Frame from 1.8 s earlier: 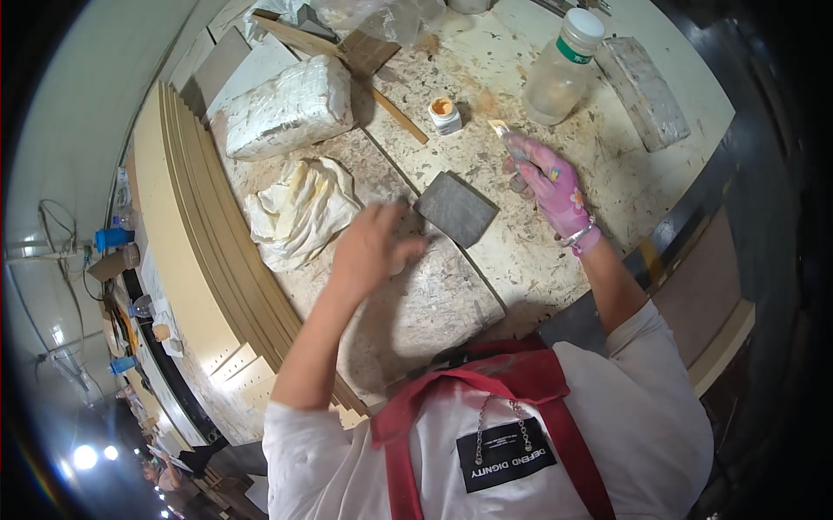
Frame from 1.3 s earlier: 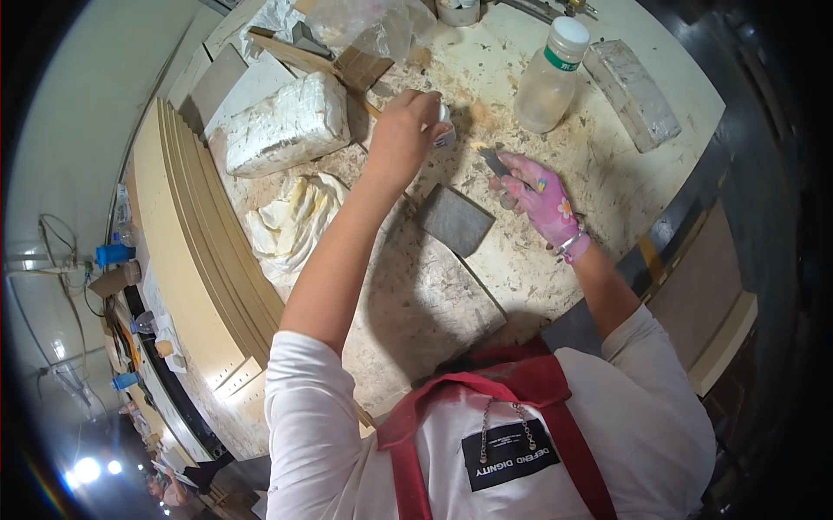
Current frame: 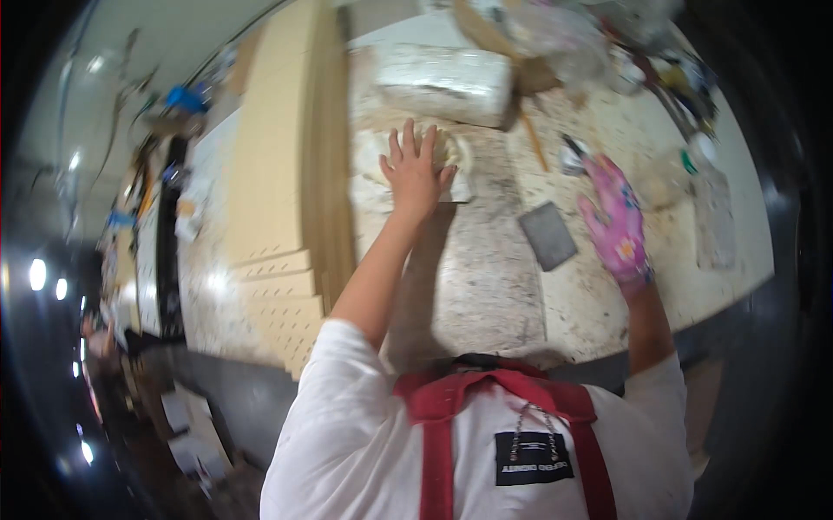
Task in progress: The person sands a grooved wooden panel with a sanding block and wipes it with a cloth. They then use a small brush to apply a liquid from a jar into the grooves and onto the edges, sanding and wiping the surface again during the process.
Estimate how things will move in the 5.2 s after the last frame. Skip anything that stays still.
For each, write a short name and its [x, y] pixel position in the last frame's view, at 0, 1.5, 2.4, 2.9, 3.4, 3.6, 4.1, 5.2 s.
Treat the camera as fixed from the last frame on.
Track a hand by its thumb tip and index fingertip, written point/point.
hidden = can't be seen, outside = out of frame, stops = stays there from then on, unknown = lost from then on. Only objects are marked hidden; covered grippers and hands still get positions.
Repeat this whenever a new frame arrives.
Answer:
stained white cloth: [411, 166] [240, 269] [242, 280] [279, 313] [278, 342] [257, 284] [259, 303] [294, 340]
left hand: [453, 168]/[444, 136] [274, 177]/[285, 156] [233, 279]/[239, 260] [263, 293]/[263, 276] [263, 327]/[254, 302] [249, 295]/[243, 269] [261, 300]/[263, 283] [295, 360]/[287, 340]
right hand: [585, 203]/[587, 163] [238, 307]/[230, 290] [220, 299]/[237, 260] [277, 207]/[283, 173] [273, 209]/[279, 175] [270, 209]/[276, 173] [263, 213]/[271, 181] [257, 213]/[267, 181]

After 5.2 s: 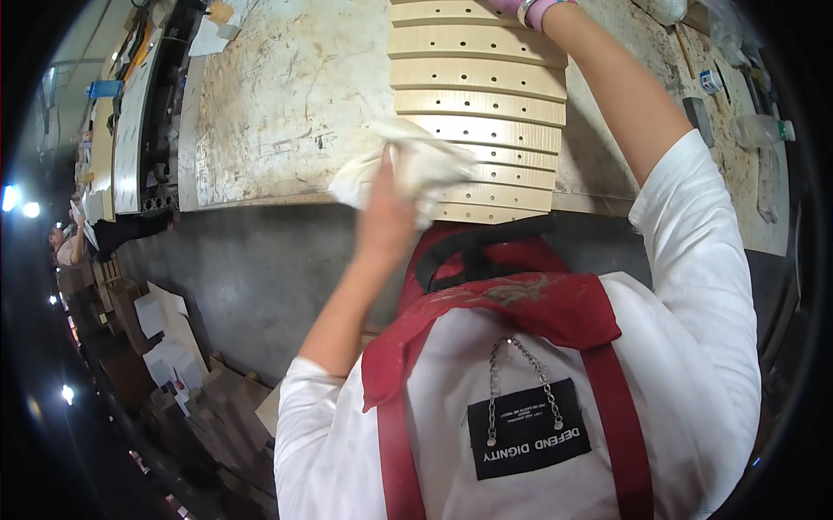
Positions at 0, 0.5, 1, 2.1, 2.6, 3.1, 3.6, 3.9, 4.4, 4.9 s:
stained white cloth: [404, 166] [337, 150] [456, 131] [336, 79] [389, 26] [385, 10] stops
gray sanding block with yellow face: [228, 31] [228, 31] [228, 31] [228, 31] [228, 31] [228, 31] [232, 32] [243, 11] [220, 0] outside
small brush: [210, 12] [210, 12] [210, 12] [210, 12] [210, 12] [210, 12] [221, 11] [227, 8] [214, 8] [209, 9]
left hand: [395, 199]/[387, 167] [346, 198]/[333, 174] [436, 135]/[435, 107] [327, 60]/[320, 45] [365, 54]/[365, 16] [195, 29]/[195, 20] [217, 16]/[215, 13] [224, 10]/[224, 10] [200, 9]/[206, 12] [197, 14]/[199, 19]
right hand: outside outside outside outside outside [230, 39]/[237, 13] [244, 43]/[239, 22] [244, 23]/outside [234, 6]/outside [236, 1]/outside

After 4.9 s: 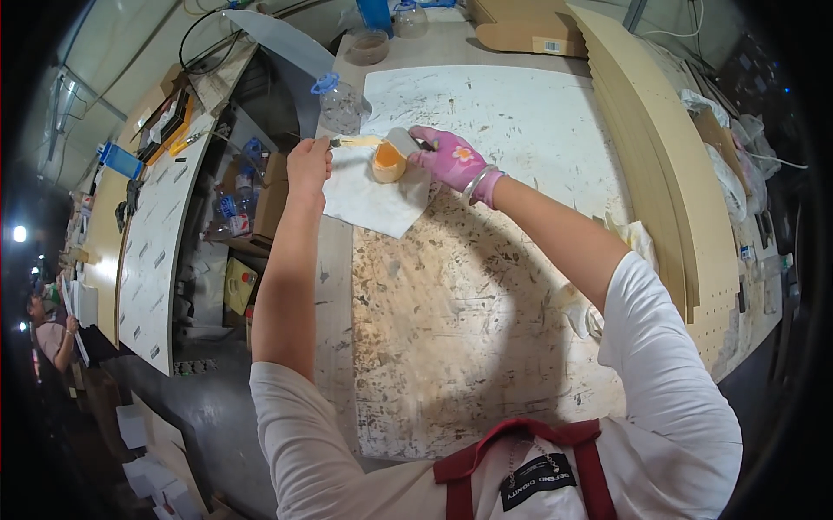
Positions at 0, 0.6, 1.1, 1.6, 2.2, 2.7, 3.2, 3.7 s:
gray sanding block with yellow face: [404, 142] [402, 155] [414, 161] [435, 175] [411, 132] [426, 196] [647, 399] [677, 421]
small brush: [354, 140] [371, 158] [391, 165] [379, 160] [385, 150] [375, 157] hidden hidden
left hand: [328, 139]/[331, 149] [355, 170]/[360, 173] [365, 182]/[371, 185] [361, 160]/[358, 164] [383, 152]/[378, 149] [373, 151]/[361, 142] [675, 236]/[685, 217] [707, 235]/[706, 220]
right hand: [413, 154]/[408, 135] [427, 154]/[406, 160] [435, 160]/[418, 165] [460, 170]/[431, 180] [414, 140]/[417, 132] [442, 199]/[422, 196] [647, 421]/[648, 390] [670, 430]/[688, 418]

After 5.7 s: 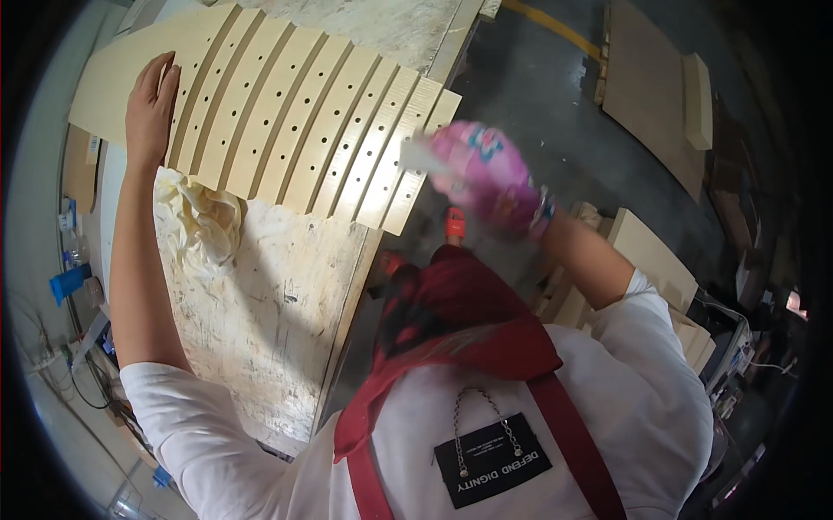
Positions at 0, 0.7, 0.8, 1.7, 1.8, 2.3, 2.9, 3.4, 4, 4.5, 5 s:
gray sanding block with yellow face: [423, 156] [406, 125] [374, 195] [451, 56] [443, 61] [344, 215] [323, 204] [387, 39] [295, 228] [370, 43] [283, 142]
right hand: [437, 180]/[422, 142] [418, 153]/[406, 112] [393, 218]/[375, 182] [454, 79]/[450, 40] [447, 81]/[447, 40] [370, 235]/[358, 203] [358, 207]/[339, 163] [390, 61]/[395, 15] [316, 238]/[312, 222] [388, 60]/[378, 24] [305, 169]/[284, 130]

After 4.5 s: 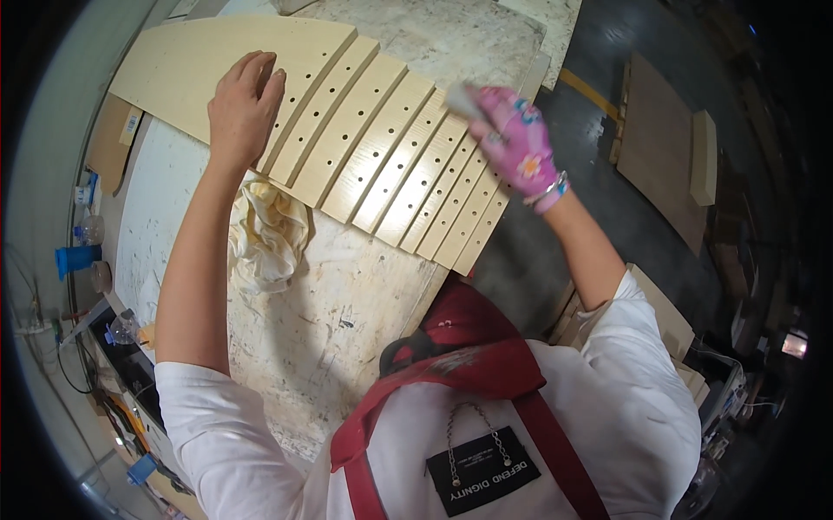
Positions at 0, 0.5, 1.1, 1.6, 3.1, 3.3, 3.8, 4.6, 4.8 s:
gray sanding block with yellow face: [463, 103] [372, 176] [311, 198] [315, 136] [268, 82] [245, 86] [221, 205] [274, 86] outside
right hand: [476, 122]/[473, 88] [397, 206]/[382, 166] [362, 214]/[343, 175] [374, 159]/[354, 112] [338, 107]/[329, 65] [328, 104]/[322, 58] [305, 209]/[274, 171] [353, 90]/[327, 63] [442, 15]/outside

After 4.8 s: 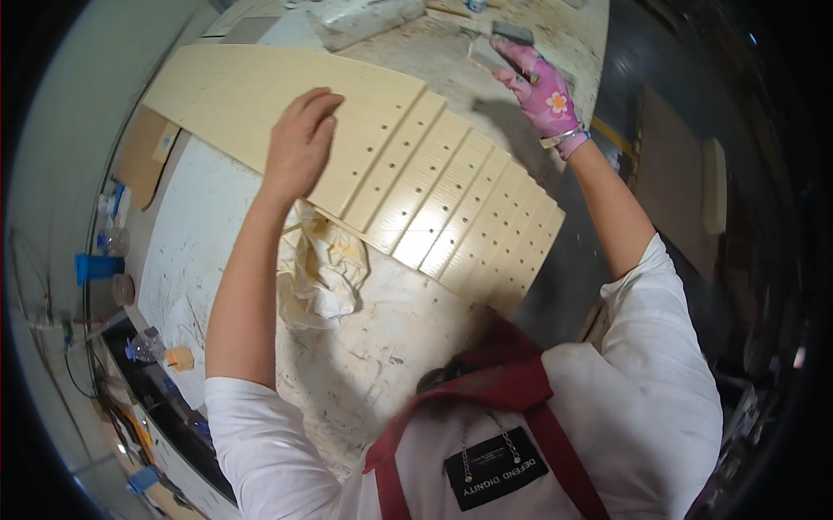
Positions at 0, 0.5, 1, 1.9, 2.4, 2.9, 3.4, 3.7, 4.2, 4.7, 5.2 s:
stained white cloth: [321, 266] [321, 266] [321, 266] [321, 266] [321, 266] [321, 266] [311, 322] [447, 211] [410, 161] [401, 235] [409, 289]
gray sanding block with yellow face: [489, 56] [447, 218] [522, 114] [547, 140] [384, 330] [221, 399] [207, 374] [202, 405] hidden hidden hidden
left hand: [330, 120]/[337, 99] [329, 116]/[337, 95] [328, 117]/[334, 97] [330, 112]/[335, 91] [307, 265]/[309, 244] [232, 388]/[229, 378] [215, 361]/[199, 349] [268, 182]/[264, 151] [320, 116]/[315, 90] [314, 118]/[311, 90] unknown
right hand: [499, 74]/[496, 44] [452, 245]/[444, 208] [517, 129]/[516, 98] [528, 150]/[531, 115] [421, 281]/[387, 286] [306, 347]/[296, 311] [343, 309]/[325, 283] [507, 165]/[495, 124] [408, 128]/[397, 110] [406, 172]/[385, 157] [376, 235]/[360, 218]

